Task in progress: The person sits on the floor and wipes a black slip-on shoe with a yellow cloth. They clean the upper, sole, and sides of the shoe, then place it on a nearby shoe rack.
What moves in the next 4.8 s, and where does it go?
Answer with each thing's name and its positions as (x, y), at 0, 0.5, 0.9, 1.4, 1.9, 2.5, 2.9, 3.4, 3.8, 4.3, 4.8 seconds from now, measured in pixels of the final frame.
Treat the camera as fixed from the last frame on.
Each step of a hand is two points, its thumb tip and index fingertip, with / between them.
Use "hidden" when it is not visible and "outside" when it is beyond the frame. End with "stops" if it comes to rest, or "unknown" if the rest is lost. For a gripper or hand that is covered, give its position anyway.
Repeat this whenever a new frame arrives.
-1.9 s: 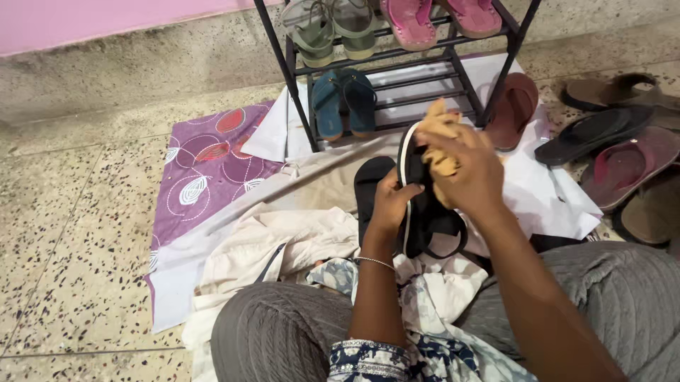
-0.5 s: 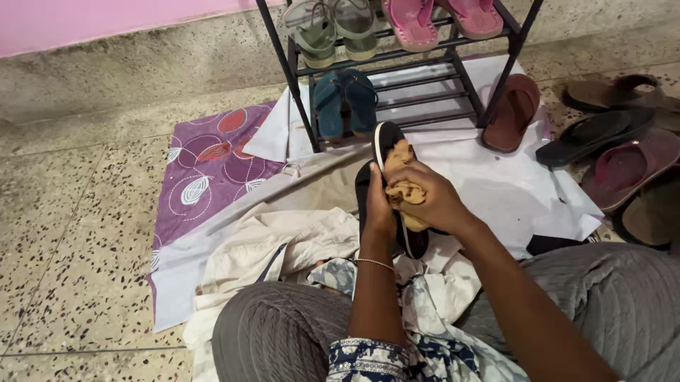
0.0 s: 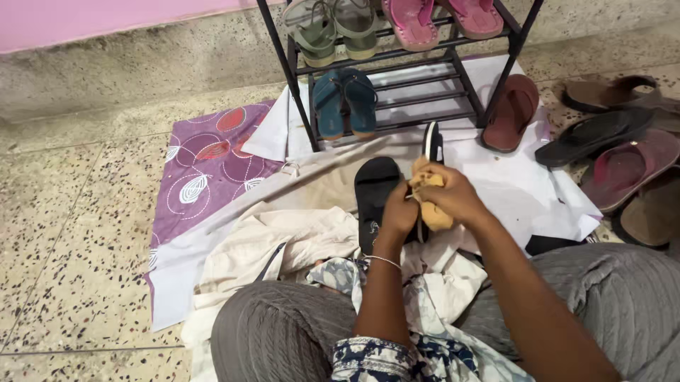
black slip-on sandal: (428, 175) (428, 175) (461, 192) (461, 155) (388, 131) (375, 147) (374, 150) (380, 158) (401, 167) (409, 168) (397, 134)
yellow cloth: (430, 196) (446, 187) (466, 167) (523, 155) (437, 189) (450, 177) (444, 194) (455, 207) (458, 219) stops
left hand: (417, 195)/(417, 182) (428, 209)/(421, 198) (449, 206)/(451, 185) (427, 189)/(427, 169) (378, 176)/(372, 162) (385, 185)/(379, 173) (382, 187)/(373, 172) (388, 188)/(374, 167) (401, 188)/(389, 172) (412, 199)/(397, 183) (407, 176)/(382, 147)
right hand: (421, 190)/(417, 177) (437, 176)/(436, 160) (458, 164)/(464, 148) (527, 144)/(551, 133) (433, 177)/(426, 170) (442, 169)/(440, 155) (422, 188)/(419, 172) (439, 189)/(449, 174) (418, 182)/(421, 166) (427, 184)/(428, 164) (422, 160)/(416, 147)

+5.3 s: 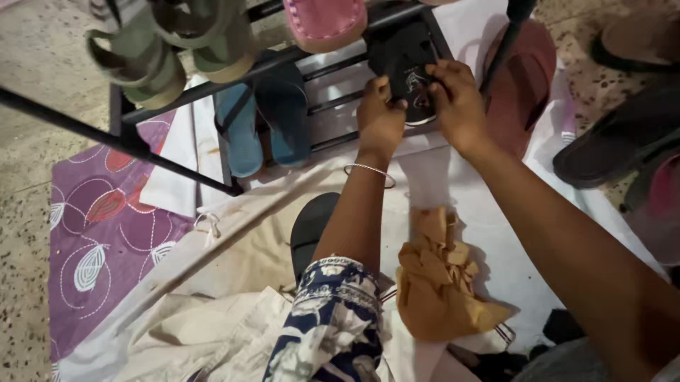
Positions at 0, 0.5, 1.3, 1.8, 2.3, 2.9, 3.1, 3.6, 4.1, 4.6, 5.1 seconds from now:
black slip-on sandal: (409, 62) (427, 63) (464, 77) stops
black slip-on sandal: (316, 240) (316, 240) (385, 185) (396, 197) (416, 202) (419, 190) (419, 194) (422, 195) (419, 195) (411, 195) (407, 197)
yellow cloth: (441, 282) (441, 282) (454, 203) (438, 199) (440, 202) (451, 177) (445, 183) (456, 203) (446, 187) (435, 190) (414, 189)
left hand: (401, 104)/(384, 81) (405, 146)/(403, 125) (411, 199)/(394, 183) (399, 177)/(383, 172) (407, 175)/(398, 177) (410, 189)/(398, 181) (409, 195)/(394, 185) (401, 195)/(396, 176) (420, 178)/(410, 185) (391, 165)/(404, 163) (362, 179)/(386, 166)
right hand: (433, 90)/(428, 70) (428, 116)/(430, 94) (430, 195)/(422, 159) (411, 197)/(401, 163) (410, 206)/(408, 185) (429, 183)/(423, 162) (424, 195)/(420, 169) (426, 200)/(434, 177) (420, 189)/(424, 168) (413, 196)/(413, 172) (405, 189)/(403, 161)

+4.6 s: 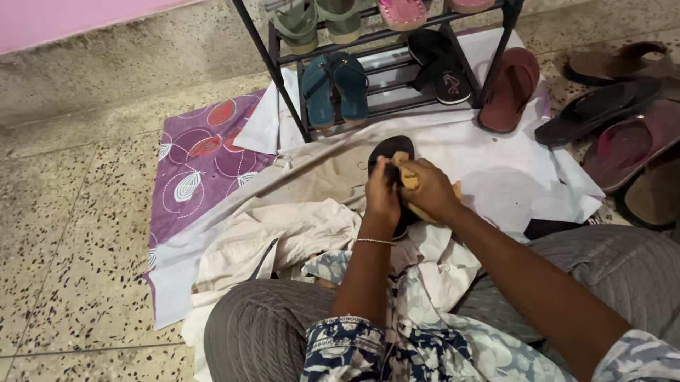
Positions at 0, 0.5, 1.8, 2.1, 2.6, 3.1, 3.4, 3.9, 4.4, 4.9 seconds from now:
yellow cloth: (414, 181) (393, 180) (393, 169) (391, 183) (381, 186) (376, 183) (402, 172) (386, 180) (380, 174) (388, 176)
left hand: (379, 159)/(393, 158) (350, 175)/(375, 160) (346, 178)/(374, 165) (346, 178)/(373, 166) (347, 177)/(380, 164) (350, 176)/(381, 165) (350, 177)/(372, 169) (355, 172)/(380, 162) (368, 171)/(380, 165) (364, 171)/(382, 162)
right hand: (401, 190)/(400, 166) (392, 183)/(390, 155) (392, 179)/(393, 150) (397, 195)/(389, 165) (390, 197)/(378, 167) (387, 194)/(373, 170) (410, 179)/(398, 161) (393, 192)/(382, 169) (387, 197)/(380, 168) (395, 188)/(389, 166)

